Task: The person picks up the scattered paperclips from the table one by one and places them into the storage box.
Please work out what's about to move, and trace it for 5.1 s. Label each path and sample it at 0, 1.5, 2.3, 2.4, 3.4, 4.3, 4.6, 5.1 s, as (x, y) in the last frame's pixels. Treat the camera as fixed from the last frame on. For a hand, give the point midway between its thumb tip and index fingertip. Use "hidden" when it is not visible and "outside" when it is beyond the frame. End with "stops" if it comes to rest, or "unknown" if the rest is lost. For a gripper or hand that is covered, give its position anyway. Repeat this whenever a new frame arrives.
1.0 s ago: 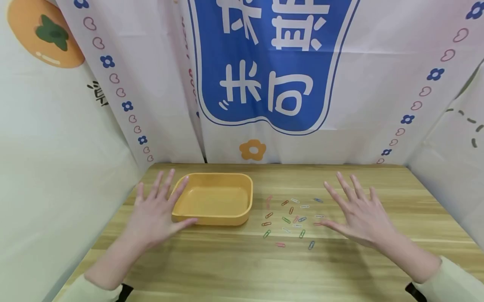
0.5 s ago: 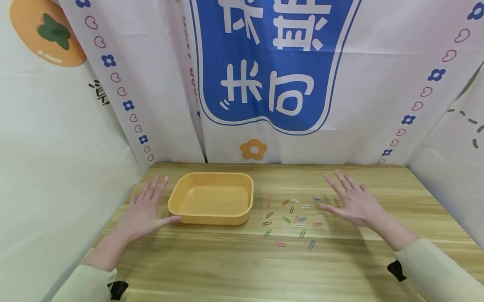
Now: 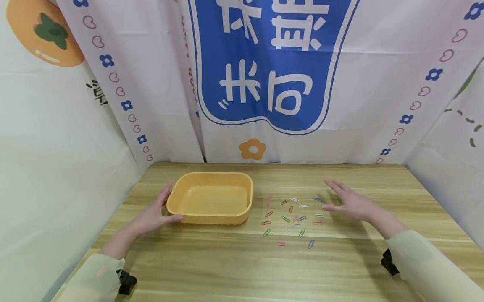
blue paperclip: (318, 199) (317, 200) (317, 199) (318, 199) (316, 199) (313, 190) (302, 187) (282, 180)
right hand: (317, 191) (312, 199) (313, 199) (313, 199) (312, 200) (307, 190) (297, 187) (276, 181)

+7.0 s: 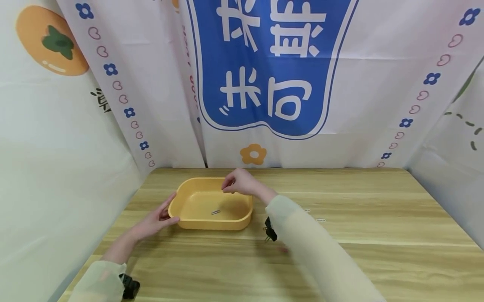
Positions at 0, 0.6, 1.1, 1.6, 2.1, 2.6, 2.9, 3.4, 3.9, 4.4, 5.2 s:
white paperclip: (296, 204) (296, 204) (296, 204) (296, 205) (295, 206) (295, 205) (295, 206) (295, 205) (295, 201) (287, 194) (249, 184)
right hand: (217, 190) (257, 186) (282, 199) (290, 203) (289, 204) (290, 205) (290, 205) (290, 205) (288, 202) (280, 193) (244, 185)

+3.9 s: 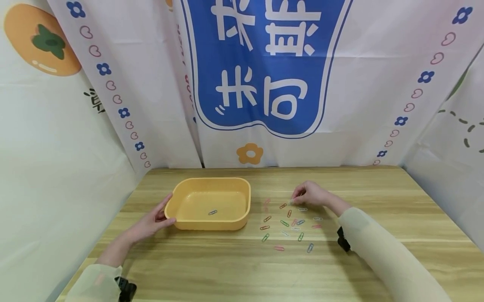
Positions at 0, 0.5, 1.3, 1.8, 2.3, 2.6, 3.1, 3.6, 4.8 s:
white paperclip: (292, 200) (283, 193) (245, 184) (226, 180) (217, 190) (219, 194) hidden hidden (224, 194)
right hand: (286, 201) (277, 193) (241, 184) (221, 181) (212, 191) (213, 193) (219, 187) (249, 182) (260, 201)

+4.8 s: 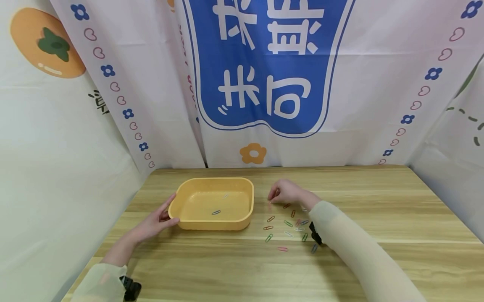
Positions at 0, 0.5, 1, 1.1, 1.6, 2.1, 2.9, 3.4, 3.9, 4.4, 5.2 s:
pink paperclip: (271, 202) (270, 202) (272, 200) (272, 197) (267, 190) (254, 188) (232, 184) (225, 187) (222, 191) (225, 199) (225, 199)
right hand: (263, 201) (265, 202) (267, 196) (267, 195) (261, 190) (248, 188) (226, 184) (219, 187) (216, 190) (219, 188) (252, 194)

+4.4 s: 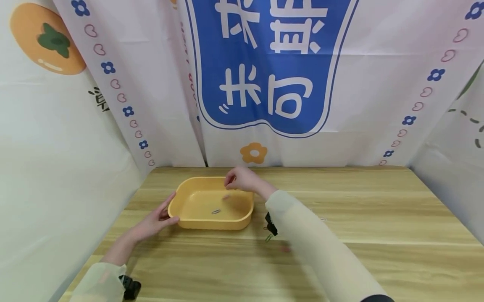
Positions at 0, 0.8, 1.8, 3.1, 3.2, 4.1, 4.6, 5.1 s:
right hand: (220, 187) (253, 194) (263, 209) stops

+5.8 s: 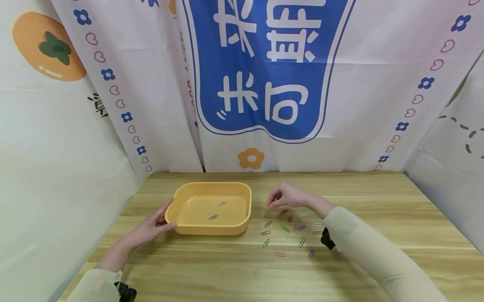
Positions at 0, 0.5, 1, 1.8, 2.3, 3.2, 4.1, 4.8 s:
pink paperclip: (268, 208) (265, 198) (249, 192) (224, 200) (220, 207) (225, 216) stops
right hand: (262, 206) (259, 198) (244, 191) (218, 200) (214, 205) (233, 196) (262, 208) (263, 221)

